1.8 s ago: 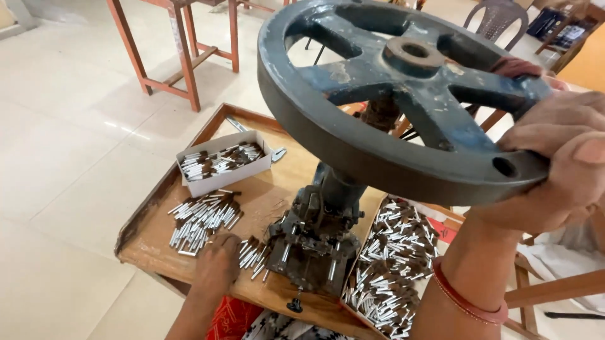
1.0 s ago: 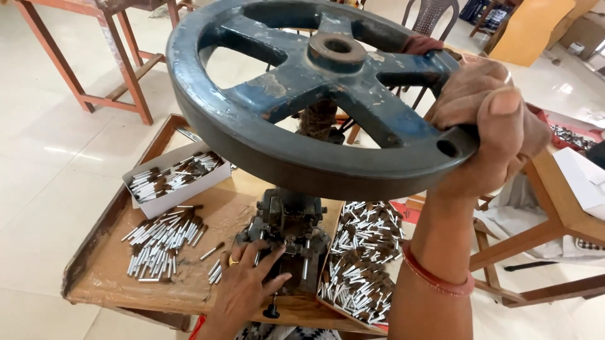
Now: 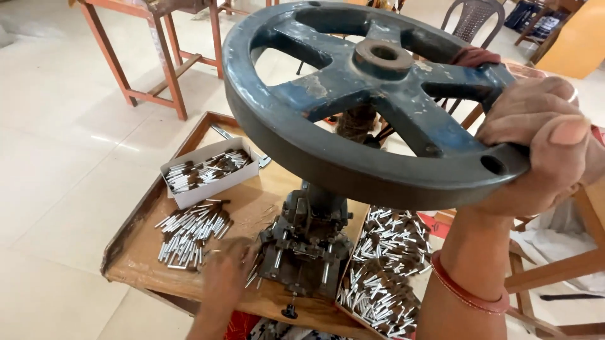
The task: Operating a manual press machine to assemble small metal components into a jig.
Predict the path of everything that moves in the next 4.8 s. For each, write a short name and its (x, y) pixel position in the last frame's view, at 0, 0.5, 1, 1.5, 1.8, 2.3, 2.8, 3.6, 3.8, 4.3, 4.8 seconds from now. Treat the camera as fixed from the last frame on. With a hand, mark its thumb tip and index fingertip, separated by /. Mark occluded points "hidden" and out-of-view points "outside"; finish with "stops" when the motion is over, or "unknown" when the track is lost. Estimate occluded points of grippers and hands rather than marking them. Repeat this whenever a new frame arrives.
blue spoked press flywheel: (378, 83) (374, 82) (375, 82) (359, 97) (378, 85) (385, 83) (376, 81) (380, 79) (382, 91) (394, 79) (379, 80)
left hand: (263, 250)/(256, 252) (303, 256)/(296, 252) (309, 281)/(304, 249) (311, 269)/(303, 253) (347, 289)/(360, 273) (237, 265)/(231, 263) (271, 259)/(268, 253) (310, 275)/(306, 249) (306, 272)/(307, 253) (345, 280)/(354, 268) (319, 260)/(320, 249)
right hand: (562, 129)/(489, 141) (578, 104)/(505, 130) (567, 113)/(493, 140) (359, 152)/(358, 165) (571, 120)/(497, 138) (559, 135)/(499, 140) (559, 128)/(492, 137) (564, 130)/(493, 150) (361, 126)/(364, 166) (580, 135)/(506, 144) (558, 127)/(490, 138)

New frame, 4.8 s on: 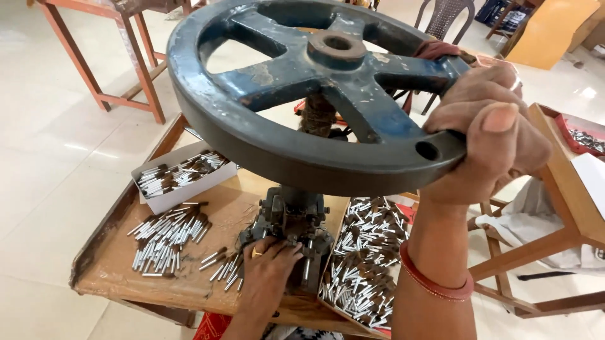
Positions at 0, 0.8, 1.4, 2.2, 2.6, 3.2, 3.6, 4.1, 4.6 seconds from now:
blue spoked press flywheel: (331, 72) (327, 62) (323, 66) (330, 73) (330, 80) (341, 52) (331, 61) (327, 62) (330, 67)
left hand: (297, 257)/(297, 246) (237, 268)/(232, 265) (271, 260)/(266, 254) (287, 273)/(283, 251) (294, 264)/(287, 250) (219, 251)/(216, 248) (258, 259)/(255, 254) (289, 280)/(281, 243) (288, 273)/(282, 248)
right hand: (495, 112)/(441, 126) (486, 88)/(440, 109) (488, 84)/(436, 115) (457, 126)/(421, 147) (437, 147)/(403, 145) (536, 90)/(467, 100) (509, 88)/(445, 104) (519, 85)/(447, 109) (499, 110)/(436, 134)

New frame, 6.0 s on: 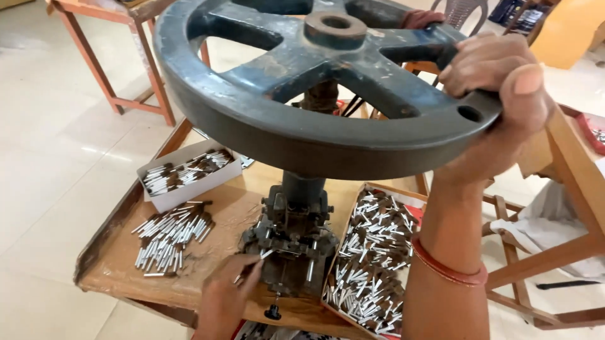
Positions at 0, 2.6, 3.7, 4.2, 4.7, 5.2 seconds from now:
blue spoked press flywheel: (331, 53) (69, 122) (327, 68) (319, 74) (339, 89) (317, 69)
left hand: (254, 267)/(252, 256) (150, 330)/(138, 322) (288, 260)/(282, 256) (293, 293)/(284, 255) (298, 279)/(294, 262) (295, 275)/(312, 262)
right hand: (533, 93)/(464, 93) (138, 122)/(131, 108) (523, 93)/(458, 113) (547, 96)/(464, 114) (444, 146)/(401, 173) (528, 111)/(453, 130)

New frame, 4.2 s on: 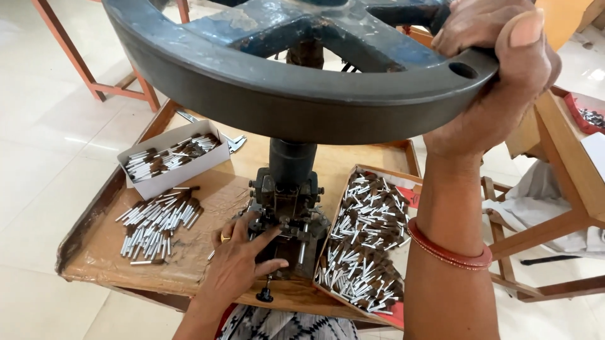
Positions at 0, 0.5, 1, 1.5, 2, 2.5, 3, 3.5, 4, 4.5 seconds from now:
blue spoked press flywheel: (307, 28) (328, 29) (305, 21) (342, 19) (321, 20) (320, 28) (325, 13) (327, 19) (335, 14) (320, 28)
left hand: (286, 265)/(276, 230) (291, 252)/(286, 236) (288, 249)/(304, 236) (213, 255)/(210, 252) (236, 254)/(235, 244) (290, 258)/(276, 224) (286, 252)/(281, 232) (293, 244)/(290, 228) (210, 243)/(203, 233) (271, 247)/(267, 242)
right hand: (530, 37)/(451, 68) (433, 79)/(391, 120) (513, 49)/(441, 82) (492, 51)/(435, 68) (545, 41)/(461, 56) (555, 45)/(465, 62) (521, 72)/(442, 108) (487, 79)/(430, 92) (540, 61)/(469, 62) (561, 34)/(472, 60)

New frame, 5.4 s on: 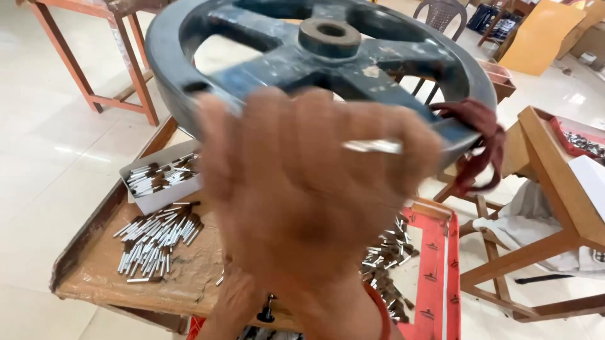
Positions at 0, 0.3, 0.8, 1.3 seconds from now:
blue spoked press flywheel: (324, 57) (327, 41) (320, 40) (309, 38)
left hand: (275, 267)/(278, 241) (264, 265)/(282, 249) (223, 261)/(216, 261) (252, 262)/(250, 253)
right hand: (334, 105)/(327, 135) (498, 99)/(437, 106) (473, 80)/(455, 72) (523, 79)/(445, 87)

